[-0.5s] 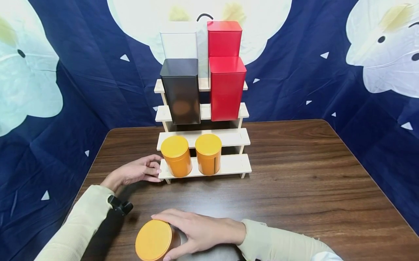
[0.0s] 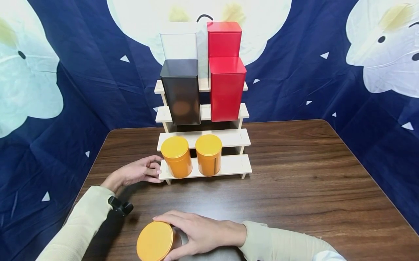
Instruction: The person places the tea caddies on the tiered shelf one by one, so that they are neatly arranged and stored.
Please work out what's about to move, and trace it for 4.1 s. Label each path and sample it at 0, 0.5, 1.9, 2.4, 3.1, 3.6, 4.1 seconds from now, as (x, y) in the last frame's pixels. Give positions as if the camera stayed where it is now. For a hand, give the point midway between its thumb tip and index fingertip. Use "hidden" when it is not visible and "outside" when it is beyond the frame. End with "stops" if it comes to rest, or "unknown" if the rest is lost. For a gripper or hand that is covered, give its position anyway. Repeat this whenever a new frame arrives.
orange cylindrical tea caddy: (158, 242) (165, 234) (201, 201) (214, 189) (235, 167) (240, 156) (238, 152)
right hand: (153, 241) (161, 233) (198, 197) (213, 185) (234, 163) (239, 151) (237, 147)

